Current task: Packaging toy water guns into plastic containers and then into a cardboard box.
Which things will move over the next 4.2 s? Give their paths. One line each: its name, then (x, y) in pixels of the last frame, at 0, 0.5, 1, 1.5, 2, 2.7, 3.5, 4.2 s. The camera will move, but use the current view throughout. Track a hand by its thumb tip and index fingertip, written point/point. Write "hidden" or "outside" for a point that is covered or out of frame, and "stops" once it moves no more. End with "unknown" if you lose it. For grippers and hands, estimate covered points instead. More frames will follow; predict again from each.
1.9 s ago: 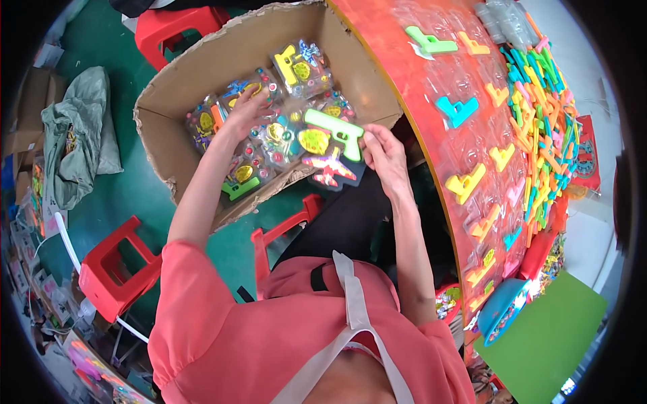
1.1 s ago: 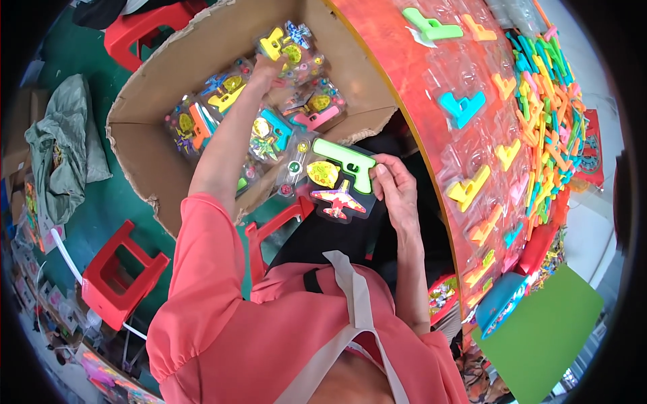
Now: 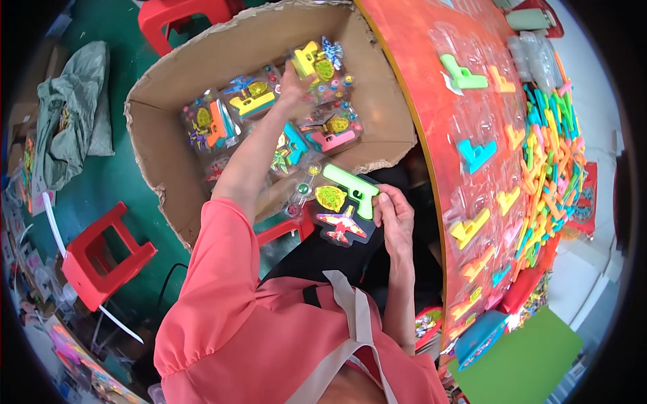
green toy gun blister pack: (336, 201) (330, 199) (317, 191) (290, 131) (339, 128) (355, 128) stops
left hand: (315, 77)/(294, 66) (313, 90)/(290, 80) (303, 148)/(307, 153) (265, 106)/(270, 105) (315, 111)/(317, 108) (308, 103)/(305, 96) (334, 118)/(329, 120) (412, 319)/(411, 315)
right hand: (381, 195)/(375, 188) (380, 189)/(373, 183) (362, 156)/(352, 154) (373, 137)/(371, 126) (369, 193)/(366, 182) (356, 203)/(351, 193) (408, 308)/(411, 302) (399, 320)/(402, 326)

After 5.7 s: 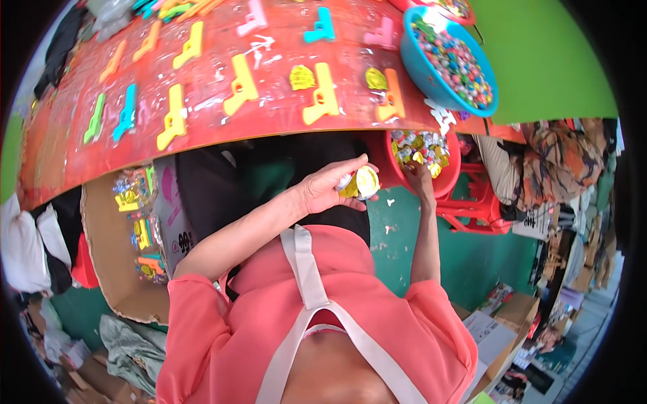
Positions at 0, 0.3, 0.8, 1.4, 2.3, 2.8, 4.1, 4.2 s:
handful of yellow toy pieces: (359, 184) (307, 191) (210, 173) (187, 156) (149, 183) (149, 172) (114, 163) (112, 161)
yellow shield-shaped toy piece: hidden hidden (220, 63) (212, 77) stops
yellow shield-shaped toy piece: hidden hidden hidden (185, 134) (168, 97) hidden (152, 108) (152, 108)
left hand: (360, 155)/(374, 172) (301, 164)/(323, 172) (190, 155)/(213, 150) (159, 137)/(187, 128) (125, 167)/(144, 155) (126, 156)/(145, 148) (102, 154)/(109, 141) (98, 154)/(105, 142)
right hand: (402, 166)/(404, 161) (430, 158)/(427, 143) (231, 61)/(240, 58) (180, 154)/(161, 132) (167, 94)/(169, 82) (131, 158)/(121, 159) (118, 97)/(127, 91) (122, 96)/(129, 84)

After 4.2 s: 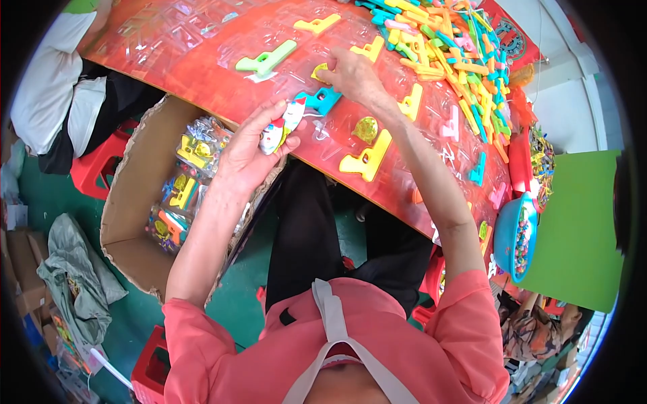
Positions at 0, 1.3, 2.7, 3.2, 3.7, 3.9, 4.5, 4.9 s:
handful of yellow toy pieces: (282, 126) (241, 88) hidden hidden hidden hidden hidden hidden
yellow shield-shaped toy piece: hidden hidden (303, 101) (356, 34) (363, 33) stops
handful of yellow toy pieces: hidden hidden hidden hidden hidden hidden (434, 285) (466, 297)
left hand: (280, 104)/(286, 99) (221, 64)/(245, 62) (264, 54)/(305, 58) (304, 80)/(319, 76) (422, 196)/(430, 184) (436, 288)/(444, 279) (434, 296)/(432, 291) (470, 279)/(456, 290)
right hand: (319, 69)/(334, 67) (243, 79)/(244, 63) (302, 98)/(293, 82) (355, 28)/(356, 22) (502, 118)/(502, 106) (499, 269)/(500, 259) (435, 283)/(443, 278) (471, 294)/(475, 290)

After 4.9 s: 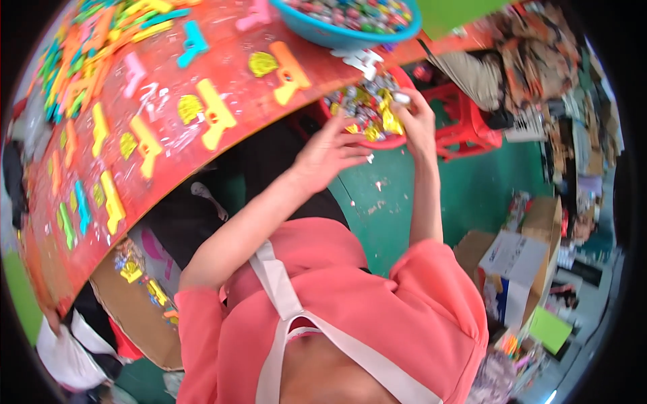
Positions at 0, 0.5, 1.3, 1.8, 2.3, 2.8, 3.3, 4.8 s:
handful of yellow toy pieces: (392, 113) (189, 90) (113, 196) (102, 182) (105, 179) (86, 226) (94, 211) (109, 190)
yellow shield-shaped toy piece: hidden hidden (134, 64) (132, 54) (120, 72) stops
yellow shield-shaped toy piece: hidden hidden hidden (90, 163) (91, 155) (100, 113) (89, 125) (89, 125)
yellow shield-shaped toy piece: hidden hidden (104, 137) (104, 137) (104, 137) (104, 137) (107, 118) (172, 34)
left hand: (337, 108)/(358, 126) (162, 67)/(188, 48) (106, 183)/(108, 170) (93, 169)/(96, 161) (94, 160)/(97, 153) (69, 220)/(73, 201) (84, 201)/(85, 191) (104, 184)/(101, 168)
right hand: (392, 106)/(395, 95) (190, 100)/(174, 89) (132, 73)/(131, 58) (131, 50)/(126, 51) (99, 155)/(90, 147) (100, 108)/(102, 93) (115, 109)/(110, 104) outside

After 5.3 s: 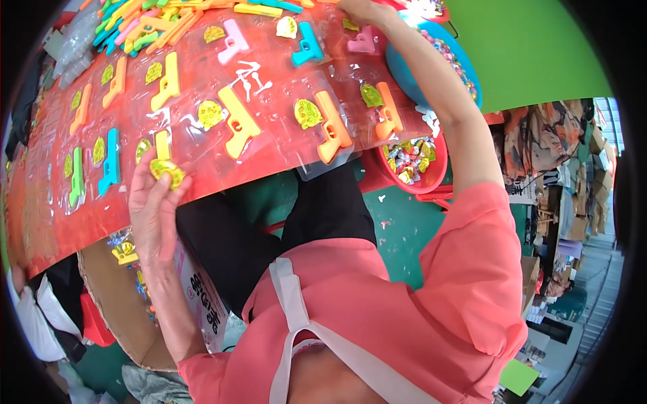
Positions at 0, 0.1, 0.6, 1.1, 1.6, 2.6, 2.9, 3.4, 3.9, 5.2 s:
handful of yellow toy pieces: (167, 173) (181, 175) (303, 202) (427, 165) hidden hidden hidden hidden hidden hidden
bunch of white plastic darts: hidden hidden hidden hidden hidden hidden hidden hidden outside (260, 182)
left hand: (164, 173)/(155, 149) (178, 181)/(169, 160) (285, 204)/(279, 186) (325, 170)/(332, 141) (300, 162)/(309, 142) (308, 165)/(314, 137) (263, 165)/(262, 141) (205, 135)/(197, 120) (225, 132)/(223, 112) (255, 162)/(262, 142)
right hand: (337, 6)/outside (332, 8)/(329, 5) (307, 214)/(299, 195) (417, 168)/(422, 157) (386, 138)/(396, 133) (364, 2)/outside outside outside outside (254, 77)/(253, 59)

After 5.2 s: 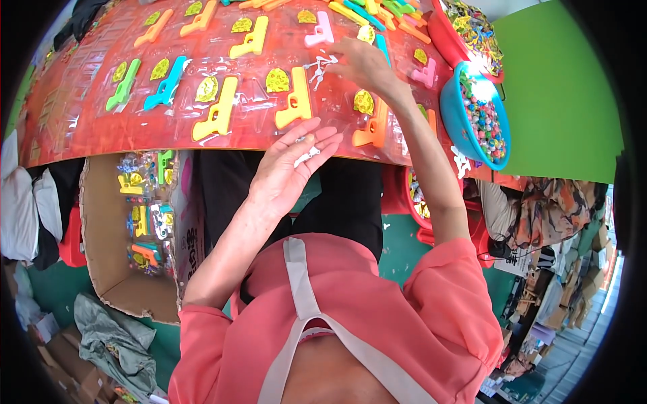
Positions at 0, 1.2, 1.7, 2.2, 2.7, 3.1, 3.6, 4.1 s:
bunch of white plastic darts: (306, 155) hidden (305, 154) (302, 155) (313, 156) (299, 136) (296, 149) (289, 156)
white plastic dart: hidden (318, 63) (350, 39) (351, 51) (351, 51) (351, 51) hidden hidden
right hand: (327, 68)/(331, 52) (329, 67)/(332, 64) (353, 43)/(356, 42) (409, 48)/(411, 43) (371, 37)/(365, 28) (362, 36)/(359, 28) (330, 56)/(330, 51) (349, 65)/(355, 61)

